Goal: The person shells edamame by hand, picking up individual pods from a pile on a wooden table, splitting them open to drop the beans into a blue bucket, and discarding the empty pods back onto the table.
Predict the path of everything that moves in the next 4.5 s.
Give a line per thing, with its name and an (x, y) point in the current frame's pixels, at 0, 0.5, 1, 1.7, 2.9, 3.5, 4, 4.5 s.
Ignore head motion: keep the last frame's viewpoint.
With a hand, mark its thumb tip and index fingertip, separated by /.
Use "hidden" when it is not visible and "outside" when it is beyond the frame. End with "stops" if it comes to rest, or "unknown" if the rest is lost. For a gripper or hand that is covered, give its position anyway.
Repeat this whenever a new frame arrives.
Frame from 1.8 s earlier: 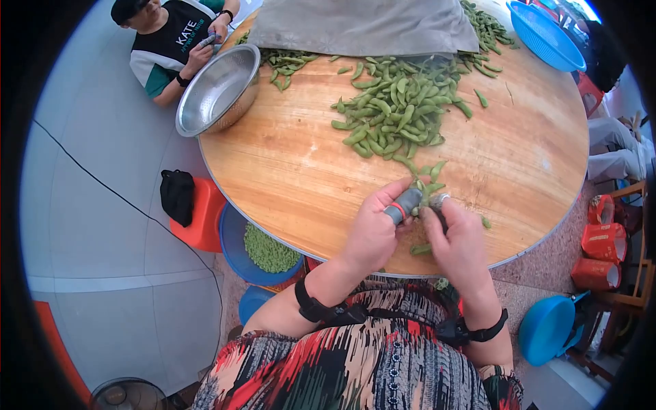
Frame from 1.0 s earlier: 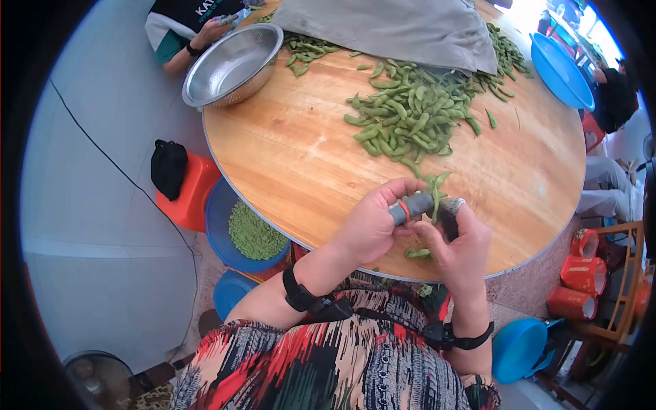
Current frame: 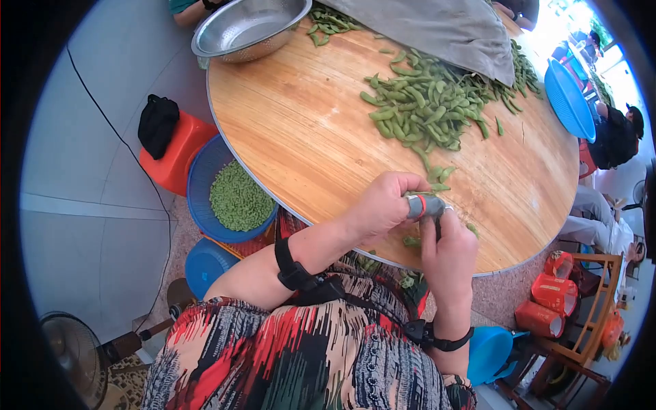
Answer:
small dark curved knife: (438, 225) (439, 224) (488, 245) (443, 187) (455, 231) (455, 220) (437, 248) (446, 201)
green edamame pod: (420, 194) (423, 193) (500, 227) hidden hidden hidden hidden hidden
green edamame pod: hidden hidden hidden (439, 175) (430, 201) (432, 223) hidden hidden
left hand: (435, 202)/(435, 203) (437, 200)/(438, 203) (431, 207)/(442, 212) (405, 171)/(417, 165) (443, 218)/(444, 217) (427, 224)/(452, 185) (402, 177)/(406, 173) (416, 182)/(422, 176)
right hand: (427, 218)/(436, 223) (429, 217)/(440, 228) (500, 230)/(485, 241) (434, 193)/(451, 200) (439, 226)/(431, 221) (450, 217)/(447, 210) (430, 270)/(420, 255) (430, 198)/(438, 192)

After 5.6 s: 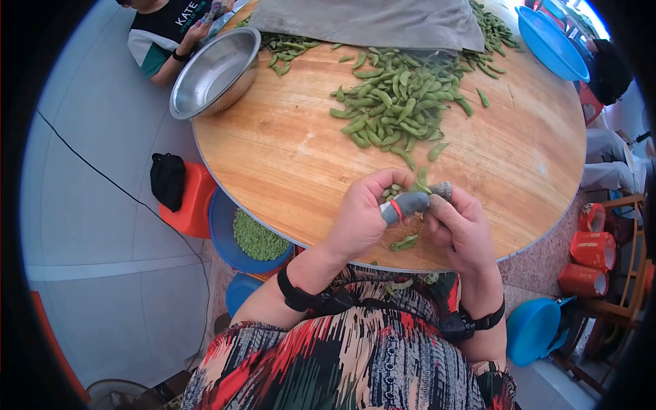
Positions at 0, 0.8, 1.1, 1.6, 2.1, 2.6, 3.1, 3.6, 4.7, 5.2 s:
small dark curved knife: (436, 197) (439, 230) (433, 227) (445, 216) (433, 169) (435, 211) (433, 228) (427, 216) (438, 208) (448, 227)
green edamame pod: hidden (415, 213) (415, 206) (413, 196) (431, 255) hidden hidden hidden hidden hidden
green edamame pod: (438, 151) (438, 151) (438, 151) (438, 151) (429, 181) (425, 214) (422, 211) (418, 216) hidden hidden
handful of shelled beans: (393, 192) (387, 197) (384, 199) (398, 206) (395, 204) (392, 202) (389, 200) hidden (397, 210) (395, 202)
left hand: (416, 195)/(416, 186) (411, 200)/(418, 191) (417, 198)/(416, 195) (427, 216)/(423, 204) (426, 250)/(439, 247) (415, 195)/(419, 186) (417, 197)/(418, 191) (417, 198)/(417, 202) (417, 231)/(419, 198) (423, 212)/(428, 190)
right hand: (434, 196)/(429, 209) (436, 206)/(423, 214) (435, 213)/(428, 231) (428, 215)/(422, 226) (439, 183)/(442, 172) (438, 206)/(430, 221) (432, 216)/(428, 233) (427, 223)/(422, 232) (427, 218)/(425, 214) (443, 198)/(432, 200)

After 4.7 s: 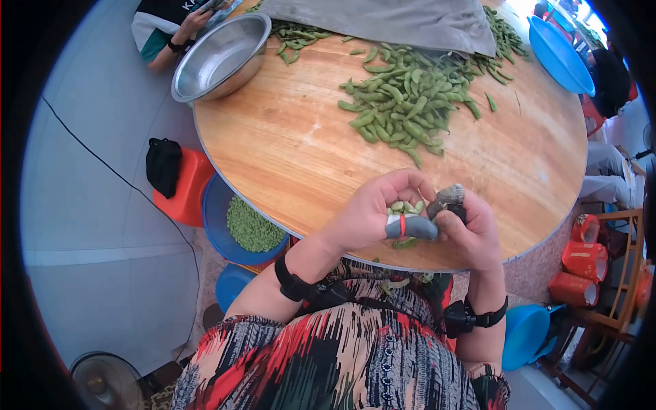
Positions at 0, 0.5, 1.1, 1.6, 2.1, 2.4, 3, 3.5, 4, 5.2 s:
small dark curved knife: (447, 207) (455, 226) (431, 220) (451, 213) (427, 183) (430, 172) (432, 222) (426, 217) (452, 180) (448, 185)
green edamame pod: hidden (436, 197) (420, 184) (423, 193) (398, 195) hidden hidden hidden hidden hidden
green edamame pod: (412, 156) (412, 156) (412, 156) (412, 156) (412, 156) (411, 163) (418, 200) (418, 198) (423, 181) hidden
handful of shelled beans: (406, 207) (404, 199) (393, 192) (407, 198) (400, 193) (395, 190) (386, 185) (392, 188) (397, 191) (409, 203)
left hand: (426, 229)/(429, 196) (432, 211)/(438, 189) (424, 194)/(421, 188) (432, 213)/(431, 202) (394, 196)/(405, 190) (414, 225)/(422, 207) (422, 186)/(422, 185) (426, 204)/(428, 199) (426, 198)/(429, 170) (418, 186)/(419, 174)
right hand: (436, 216)/(433, 213) (452, 198)/(441, 199) (432, 209)/(425, 225) (435, 208)/(427, 210) (423, 188)/(424, 191) (422, 174)/(432, 169) (438, 206)/(424, 220) (430, 210)/(421, 213) (452, 184)/(444, 182) (433, 178)/(432, 184)

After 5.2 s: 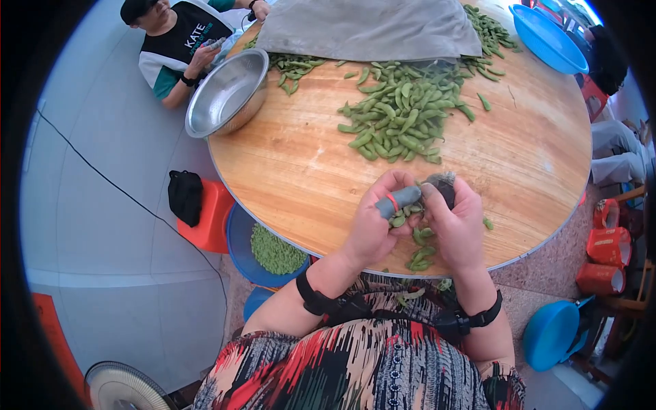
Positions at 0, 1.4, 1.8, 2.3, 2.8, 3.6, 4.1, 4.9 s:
small dark curved knife: (442, 191) (415, 177) (412, 219) (416, 232) (431, 227) (426, 215) (432, 242) (439, 192)
green edamame pod: hidden (394, 180) (398, 205) (409, 221) (405, 199) hidden hidden hidden
green edamame pod: hidden hidden (406, 172) (406, 172) (406, 172) (415, 217) (419, 229) (411, 204)
handful of shelled beans: (406, 213) (349, 190) (366, 201) (375, 202) (383, 204) (381, 207) (390, 207) (405, 208)
left hand: (412, 195)/(413, 185) (368, 187)/(369, 167) (394, 194)/(395, 195) (399, 209)/(403, 207) (407, 211)/(406, 196) (410, 204)/(415, 197) (412, 212)/(418, 214) (417, 210)/(421, 174)
right hand: (426, 186)/(426, 192) (397, 190)/(405, 178) (412, 211)/(410, 226) (420, 216)/(411, 225) (422, 208)/(418, 219) (424, 214)/(423, 221) (430, 224)/(422, 234) (421, 194)/(427, 194)

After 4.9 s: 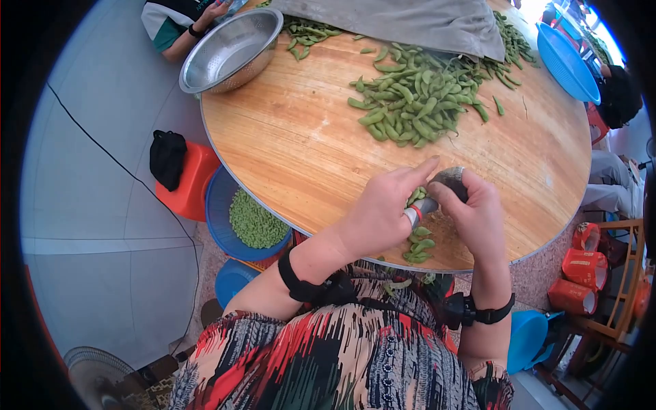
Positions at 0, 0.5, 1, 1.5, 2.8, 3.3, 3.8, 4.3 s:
small dark curved knife: (451, 186) (457, 168) (514, 108) (488, 179) (448, 181) (473, 199) (461, 211) (469, 203)
green edamame pod: (422, 193) (435, 183) hidden hidden hidden hidden hidden hidden
green edamame pod: (498, 106) (498, 106) (500, 107) (466, 168) (389, 180) hidden hidden hidden
green edamame pod: (481, 112) (481, 112) (481, 112) (443, 164) (439, 165) (452, 185) (437, 202) (447, 197)
handful of shelled beans: (415, 197) (388, 172) (241, 199) hidden hidden hidden hidden hidden
left hand: (427, 201)/(438, 164) (405, 184)/(412, 166) (218, 203)/(214, 190) (405, 194)/(412, 173) (407, 195)/(410, 156) (402, 253)/(467, 240) (382, 186)/(407, 170) (414, 225)/(424, 192)
right hand: (434, 185)/(437, 185) (448, 168)/(442, 175) (503, 110)/(505, 113) (472, 180)/(476, 182) (445, 184)/(445, 184) (456, 200)/(462, 198) (439, 221)/(449, 214) (453, 211)/(458, 206)

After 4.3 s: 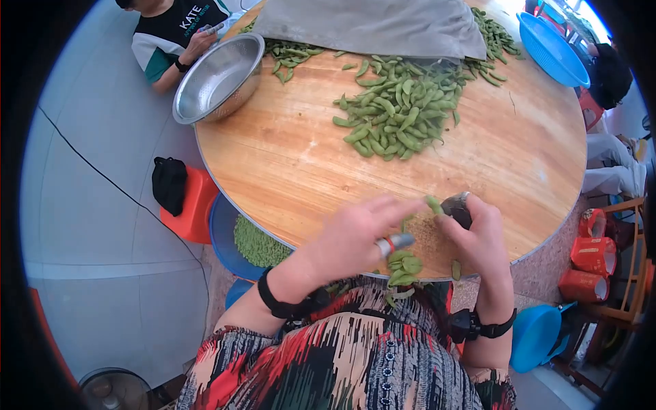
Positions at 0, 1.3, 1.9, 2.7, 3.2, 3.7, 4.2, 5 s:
small dark curved knife: (457, 210) (435, 231) (427, 224) (414, 213) (443, 199) (419, 237) (432, 230) (432, 210)
green edamame pod: (435, 206) (406, 199) (367, 221) hidden hidden hidden hidden hidden
small heap of empty pods: (403, 266) (403, 266) (403, 266) (380, 268) (384, 298) hidden hidden hidden
bunch of edamame pods: (390, 138) (390, 138) (387, 142) (417, 156) stops
green edamame pod: hidden hidden hidden hidden (420, 181) (406, 217) (396, 202) (409, 222)
left hand: (402, 238)/(410, 204) (413, 213)/(410, 191) (360, 215)/(370, 196) (381, 232)/(392, 214) (408, 221)/(413, 212) (405, 209)/(403, 210) (413, 221)/(409, 210) (418, 232)/(406, 169)
right hand: (441, 219)/(447, 214) (425, 212)/(416, 215) (383, 157)/(389, 153) (412, 214)/(406, 221) (428, 197)/(438, 197) (423, 225)/(411, 233) (413, 225)/(407, 226) (422, 215)/(419, 214)

